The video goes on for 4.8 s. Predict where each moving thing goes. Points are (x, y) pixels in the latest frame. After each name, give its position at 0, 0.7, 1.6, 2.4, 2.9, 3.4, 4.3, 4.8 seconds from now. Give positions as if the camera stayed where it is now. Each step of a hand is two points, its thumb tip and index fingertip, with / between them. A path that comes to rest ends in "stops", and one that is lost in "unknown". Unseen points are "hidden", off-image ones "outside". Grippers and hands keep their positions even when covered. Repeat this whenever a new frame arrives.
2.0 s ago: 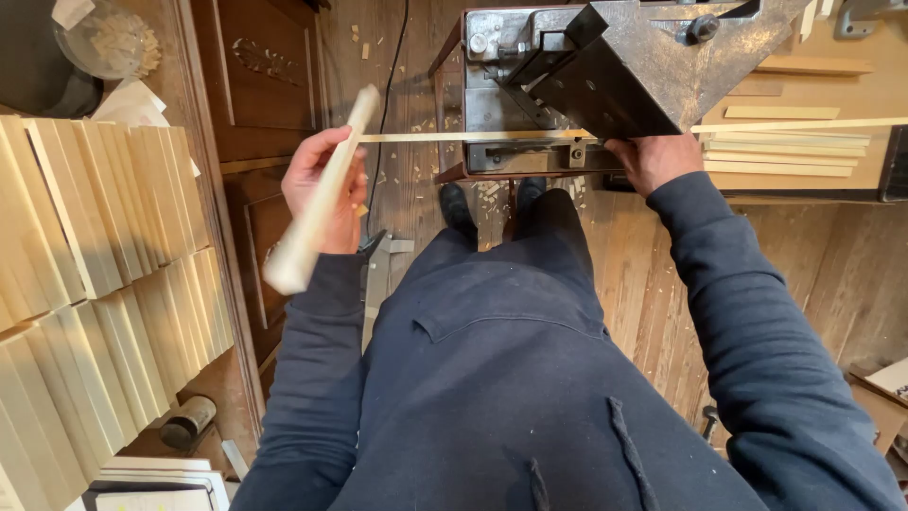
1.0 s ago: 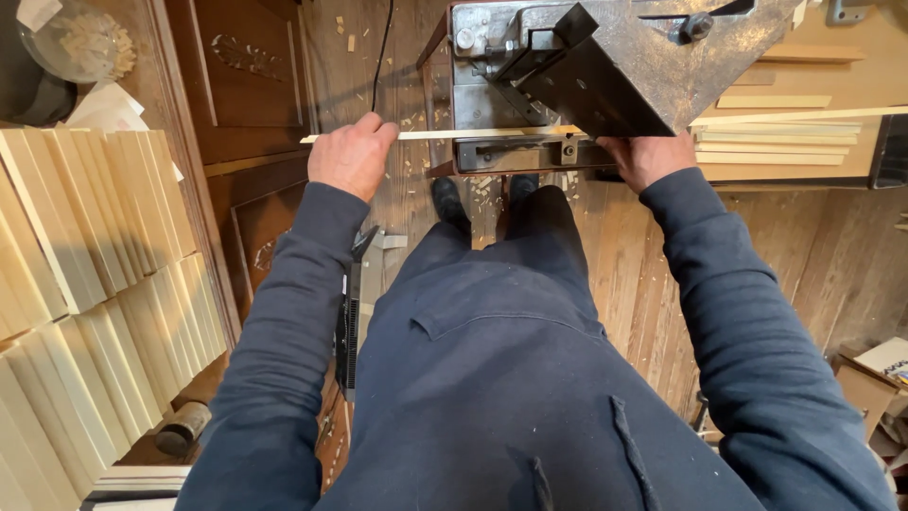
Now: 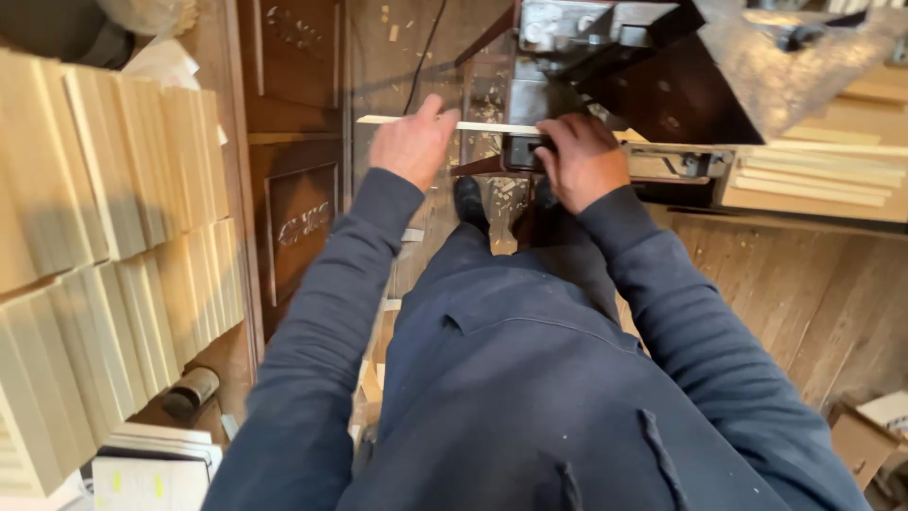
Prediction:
long thin wooden strip: (624, 136) (617, 154) (614, 161) (619, 156) (627, 151) (628, 133) (677, 117) (675, 114)
short mitred wooden strip: (475, 126) (449, 135) (453, 138) (458, 136) (461, 131) (461, 120) (469, 111) (462, 109)
small wooden block: hidden (382, 179) (397, 166) (402, 161) (401, 160) (422, 194) (464, 262) (539, 86)
left hand: (440, 132)/(446, 123) (370, 136)/(360, 125) (374, 138)/(368, 127) (377, 135)/(372, 124) (378, 131)/(373, 122) (381, 154)/(388, 164) (473, 281)/(480, 265) (516, 97)/(519, 90)
right hand: (542, 151)/(543, 130) (525, 150)/(535, 145) (520, 160)/(534, 146) (529, 157)/(535, 135) (535, 151)/(540, 131) (546, 142)/(551, 123) (547, 133)/(555, 116) (547, 131)/(555, 115)

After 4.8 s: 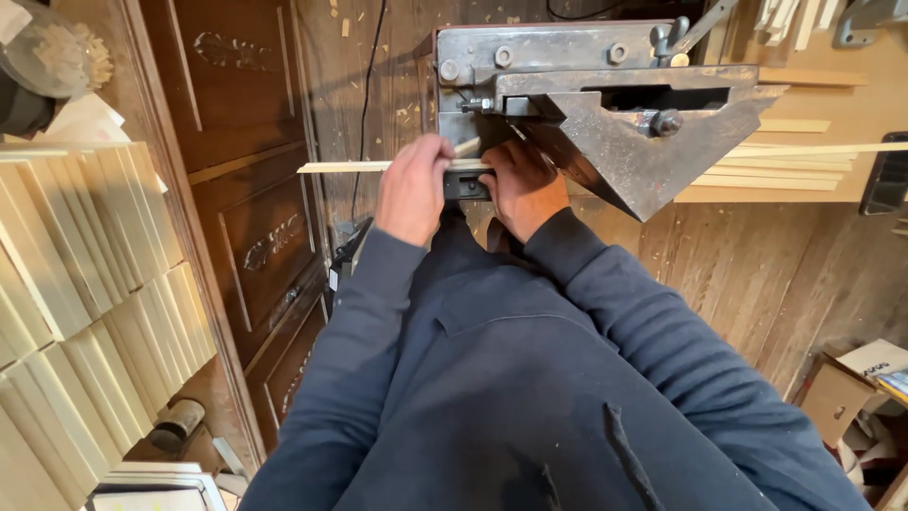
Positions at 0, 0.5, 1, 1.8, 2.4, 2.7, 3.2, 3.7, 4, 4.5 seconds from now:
long thin wooden strip: (603, 159) (606, 152) (599, 147) (615, 146) (621, 147) (620, 149) (624, 149) (623, 147) (632, 148) (670, 150)
small wooden block: (464, 148) (475, 146) (483, 147) (495, 148) (499, 153) (499, 155) (498, 154) (500, 152) (503, 154) hidden
small wooden block: hidden hidden hidden hidden hidden hidden hidden (672, 303) (693, 212) (664, 179)
left hand: (443, 159)/(445, 153) (464, 138)/(467, 139) (470, 149)/(473, 145) (468, 155)/(478, 145) (467, 160)/(482, 150) (468, 162)/(481, 151) (471, 157)/(484, 147) stops
right hand: (484, 179)/(489, 164) (495, 179)/(489, 158) (489, 178)/(489, 159) (544, 244)/(542, 229) (551, 248)/(549, 234) (551, 247)/(550, 235) (752, 457)/(705, 477) (628, 292)/(615, 313) (733, 181)/(707, 178) (688, 145)/(668, 148)

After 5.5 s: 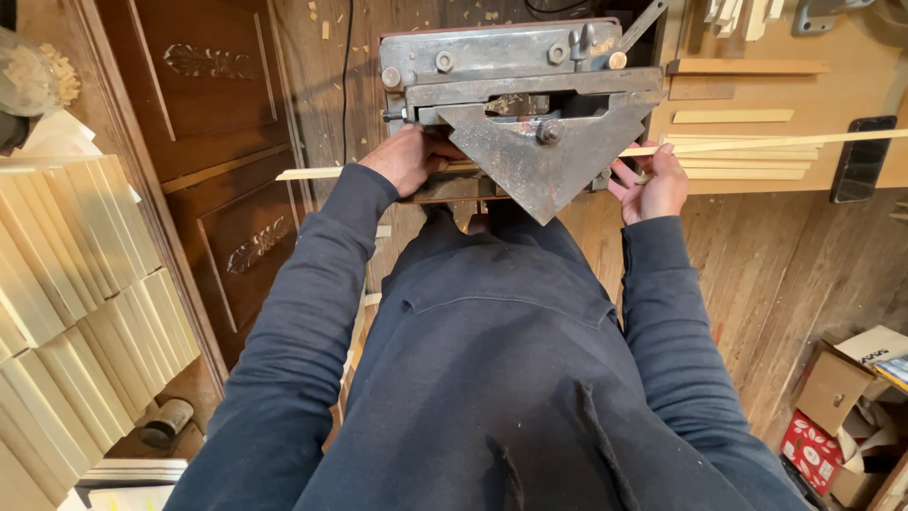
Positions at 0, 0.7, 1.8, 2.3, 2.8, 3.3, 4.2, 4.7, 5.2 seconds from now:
long thin wooden strip: (627, 152) (625, 152) (656, 153) (657, 151) (651, 150) stops
right hand: (673, 144)/(647, 143) (694, 168)/(693, 180) (593, 156)/(585, 139) (585, 157)/(575, 137) (577, 169)/(571, 144) stops

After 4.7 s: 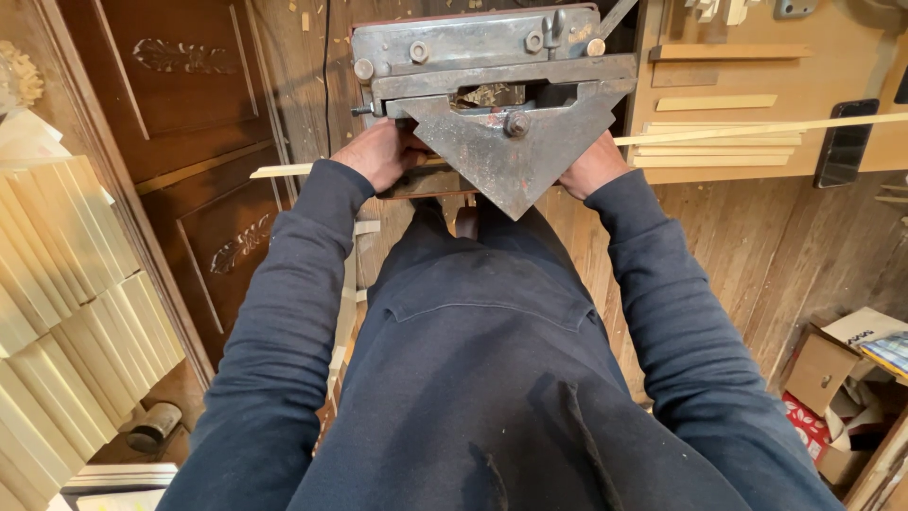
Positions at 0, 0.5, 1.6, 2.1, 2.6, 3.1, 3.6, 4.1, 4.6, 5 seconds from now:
long thin wooden strip: (621, 141) (624, 139) (631, 136) (622, 126) (607, 124) stops
short mitred wooden strip: (349, 165) (346, 167) (328, 161) stops
left hand: (422, 158)/(425, 148) (421, 155)/(423, 134) (408, 151)/(414, 141) (409, 153)/(409, 145) (408, 166)/(401, 166) (415, 158)/(416, 151) (413, 159)/(411, 158) (418, 154)/(429, 140) stops
right hand: (543, 162)/(542, 141) (548, 158)/(543, 139) (530, 165)/(541, 134) (518, 156)/(521, 126) (532, 152)/(535, 127) stops

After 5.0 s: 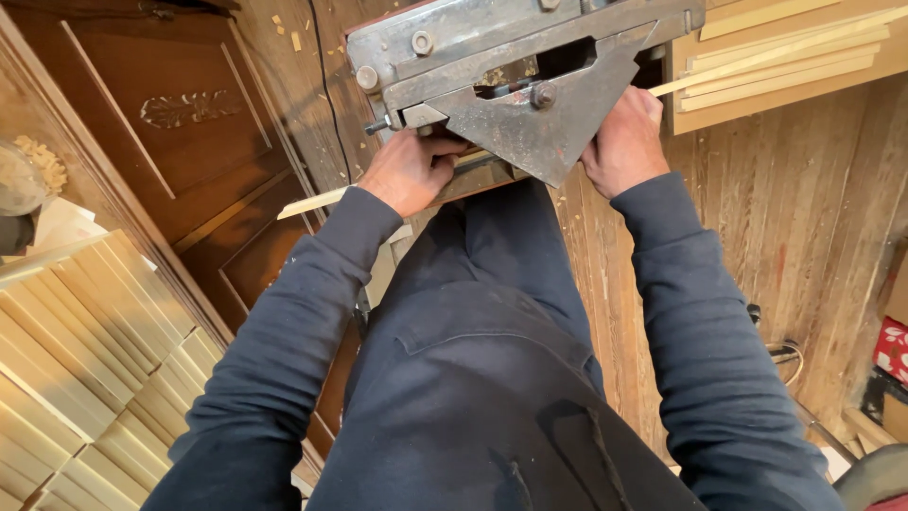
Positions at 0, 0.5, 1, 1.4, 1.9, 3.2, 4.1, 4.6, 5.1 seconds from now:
long thin wooden strip: (655, 91) (655, 91) (654, 90) (650, 89) (650, 88) (688, 87) (679, 86) (667, 86) (657, 92)
short mitred wooden strip: (367, 185) (367, 185) (366, 185) (363, 184) (364, 184) (387, 192) (384, 189) (378, 189) (363, 191)

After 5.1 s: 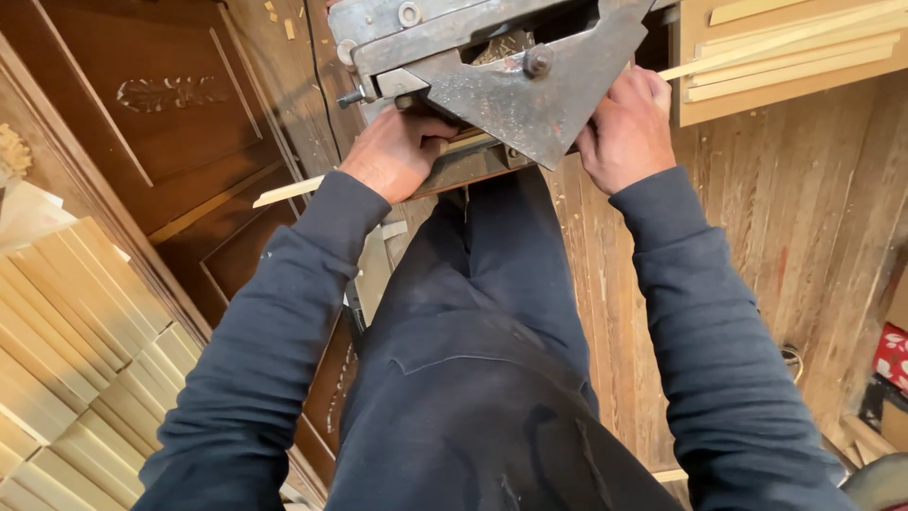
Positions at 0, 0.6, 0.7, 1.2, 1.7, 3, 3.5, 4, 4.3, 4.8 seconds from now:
long thin wooden strip: (667, 74) (665, 80) (668, 81) (663, 60) (636, 100) (767, 32) stops
short mitred wooden strip: (350, 172) (354, 172) (352, 169) (344, 149) (348, 170) (357, 166) (359, 169) (352, 172) stops
left hand: (438, 140)/(450, 131) (438, 139)/(451, 130) (438, 139)/(451, 130) (417, 140)/(414, 132) (430, 139)/(445, 132) (424, 139)/(443, 132) (433, 145)/(447, 138) (433, 146)/(433, 133) (433, 145)/(435, 137) (431, 150)/(443, 141)
right hand: (577, 123)/(575, 105) (564, 130)/(566, 93) (570, 123)/(566, 92) (582, 113)/(599, 84) (558, 136)/(556, 103) (634, 81)/(647, 67) (534, 166)/(536, 143) (499, 162)/(494, 132) (537, 121)/(511, 112) (497, 233)/(487, 214)

